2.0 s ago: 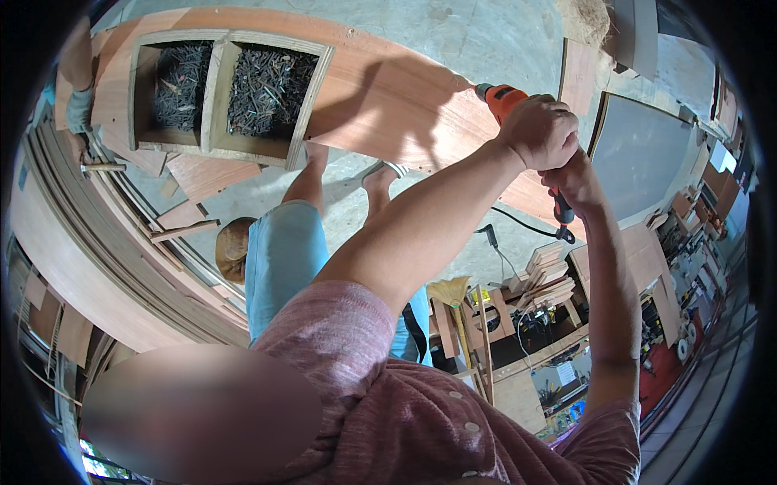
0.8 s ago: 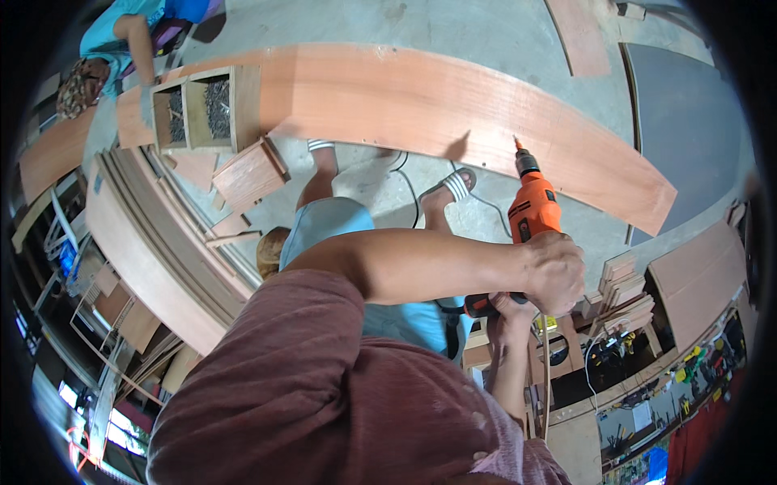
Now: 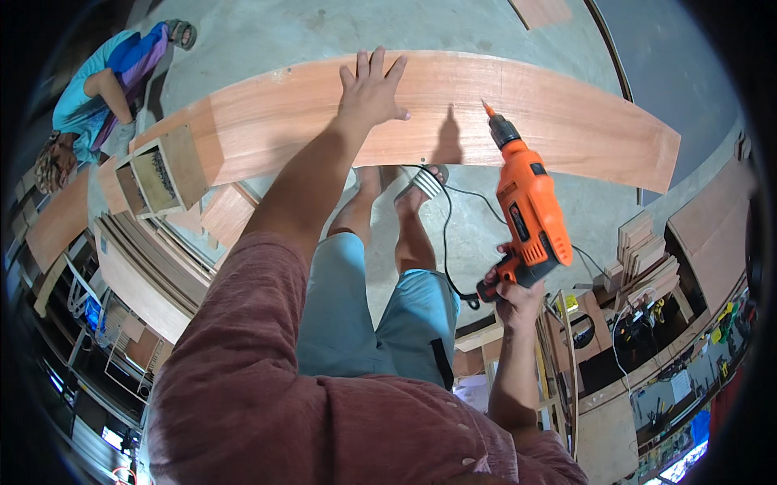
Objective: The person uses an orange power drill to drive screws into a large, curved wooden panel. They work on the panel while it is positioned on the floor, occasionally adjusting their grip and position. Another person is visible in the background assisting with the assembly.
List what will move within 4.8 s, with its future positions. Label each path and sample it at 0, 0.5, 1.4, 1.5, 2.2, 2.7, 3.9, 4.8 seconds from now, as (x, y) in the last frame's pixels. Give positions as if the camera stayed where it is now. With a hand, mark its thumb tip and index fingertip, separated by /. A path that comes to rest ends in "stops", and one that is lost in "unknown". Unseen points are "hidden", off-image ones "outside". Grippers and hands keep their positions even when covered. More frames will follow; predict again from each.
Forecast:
orange power drill: (531, 206) (466, 140) (440, 139) (439, 139) (439, 138) (443, 132) (460, 133) (464, 132)
left hand: (402, 113)/(402, 57) (415, 111)/(405, 54) (399, 98)/(400, 55) (393, 95)/(400, 55) (391, 93)/(401, 55) (401, 97)/(401, 56) (426, 110)/(404, 63) (425, 104)/(413, 60)
right hand: (499, 288)/(513, 241) (443, 216)/(462, 181) (425, 204)/(461, 164) (424, 203)/(461, 164) (424, 199)/(461, 163) (434, 201)/(468, 155) (470, 209)/(492, 154) (473, 212)/(488, 158)

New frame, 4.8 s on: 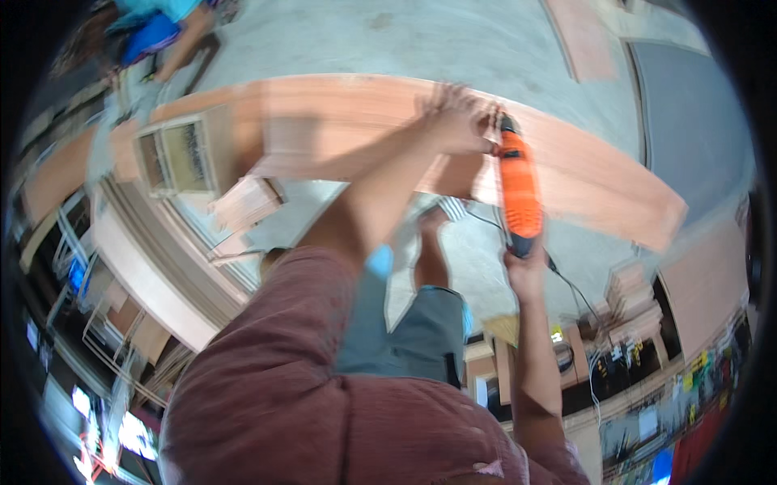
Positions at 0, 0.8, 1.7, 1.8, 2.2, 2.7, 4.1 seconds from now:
orange power drill: (518, 184) (559, 138) (549, 120) (554, 122) (552, 119) (545, 120) (541, 119)
left hand: (490, 149)/(487, 103) (611, 187)/(613, 148) (605, 141)/(596, 133) (610, 143)/(601, 135) (615, 132)/(602, 124) (603, 145)/(596, 136) (597, 150)/(590, 141)
right hand: (510, 256)/(533, 212) (584, 231)/(583, 195) (595, 190)/(590, 151) (593, 185)/(594, 149) (594, 181)/(597, 148) (584, 191)/(585, 151) (577, 197)/(582, 163)

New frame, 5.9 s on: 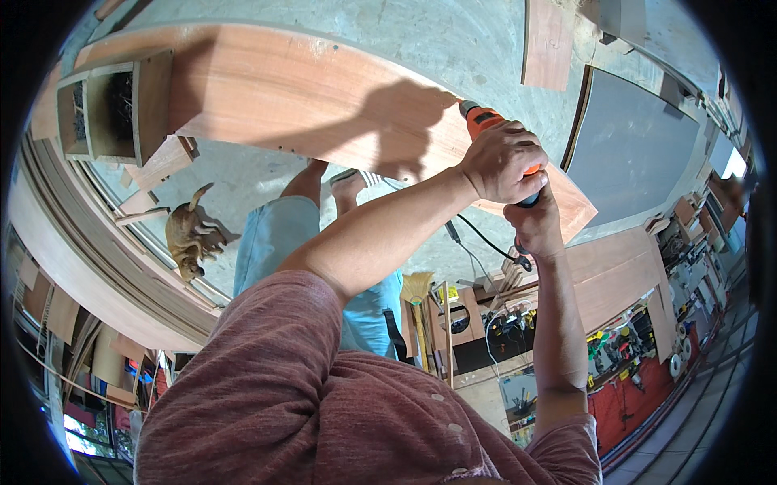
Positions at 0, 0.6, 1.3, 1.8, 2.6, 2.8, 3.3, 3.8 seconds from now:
orange power drill: (492, 130) (493, 132) (529, 235) (556, 265) (507, 225) (502, 216) (503, 205) (502, 204)
left hand: (541, 177)/(537, 166) (540, 176)/(535, 169) (556, 308)/(563, 293) (486, 97)/(461, 62) (502, 220)/(492, 183) (502, 208)/(495, 186) (494, 196)/(488, 195) (490, 193)/(483, 197)
right hand: (511, 204)/(519, 171) (509, 202)/(518, 175) (502, 293)/(507, 271) (535, 300)/(537, 275) (482, 265)/(498, 244) (480, 254)/(501, 234) (482, 239)/(512, 223) (481, 238)/(510, 223)

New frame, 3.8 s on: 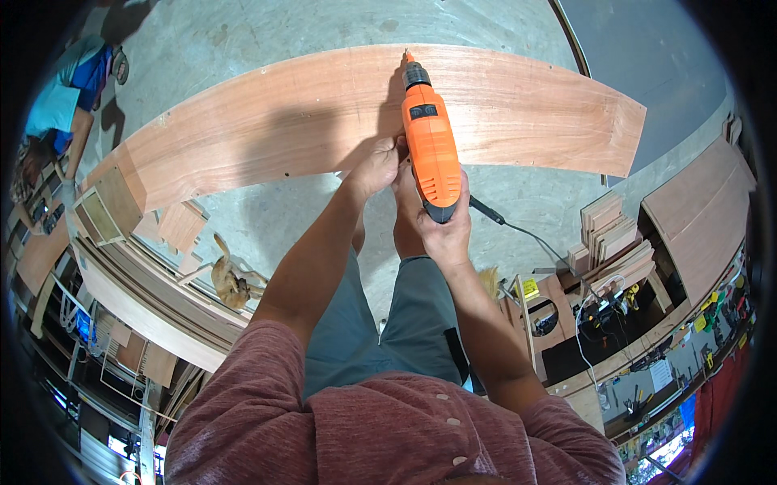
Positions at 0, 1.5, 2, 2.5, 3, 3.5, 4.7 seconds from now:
orange power drill: (431, 143) (437, 52) (434, 42) (428, 46) (429, 48) (429, 46) (643, 197)
left hand: (411, 137)/(420, 148) (516, 45)/(513, 54) (519, 18)/(516, 30) (511, 27)/(501, 39) (508, 29)/(499, 43) (503, 25)/(503, 38) (575, 57)/(564, 18)
right hand: (422, 205)/(460, 164) (513, 141)/(505, 86) (530, 119)/(523, 94) (525, 116)/(517, 97) (526, 119)/(519, 96) (520, 115)/(512, 85) (627, 252)/(624, 213)

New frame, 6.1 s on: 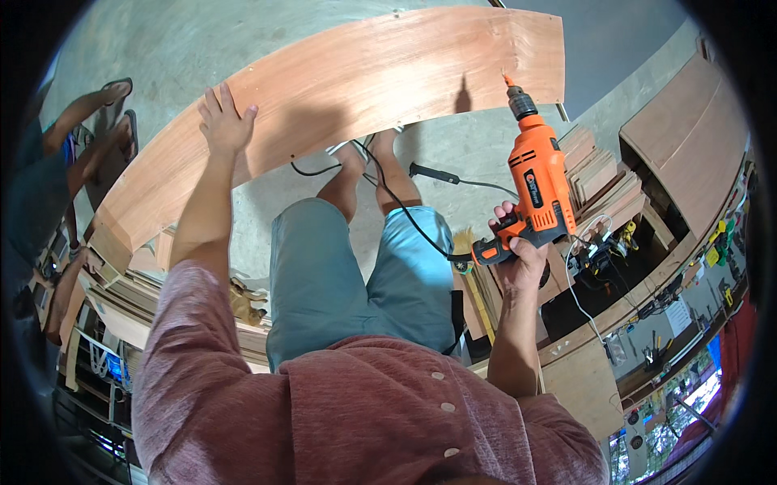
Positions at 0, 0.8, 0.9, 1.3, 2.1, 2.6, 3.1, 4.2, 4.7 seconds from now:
orange power drill: (539, 179) (498, 104) (502, 99) (483, 98) (479, 97) (436, 97) (436, 90) (424, 92) (425, 91)
left hand: (253, 106)/(223, 85) (432, 98)/(384, 64) (438, 87)/(399, 59) (452, 72)/(484, 76) (446, 79)/(468, 80) (407, 86)/(414, 83) (403, 82)/(406, 85) (394, 80)/(409, 79) (395, 79)/(410, 79)
right hand: (513, 241)/(522, 200) (494, 180)/(499, 139) (497, 173)/(503, 133) (483, 167)/(492, 129) (471, 170)/(475, 136) (445, 163)/(454, 103) (445, 153)/(451, 99) (431, 159)/(442, 97) (430, 159)/(437, 99)

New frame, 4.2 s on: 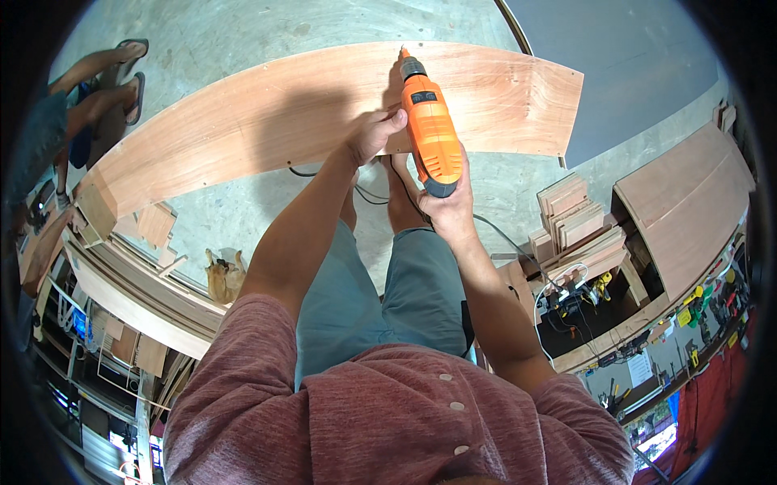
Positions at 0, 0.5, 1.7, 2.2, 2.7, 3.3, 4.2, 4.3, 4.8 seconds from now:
orange power drill: (431, 127) (432, 126) (433, 127) (434, 125) (465, 96) (458, 85) (446, 122) (447, 122) (450, 117)
left hand: (405, 109)/(419, 108) (406, 108)/(420, 109) (408, 106)/(416, 108) (407, 106)/(418, 105) (481, 117)/(450, 66) (519, 141)/(509, 107) (410, 77)/(415, 74) stops
right hand: (423, 195)/(447, 136) (421, 195)/(442, 137) (420, 195)/(440, 138) (421, 193)/(442, 138) (492, 171)/(490, 118) (482, 171)/(489, 136) (441, 192)/(464, 143) (441, 191)/(464, 142) (448, 187)/(468, 133)

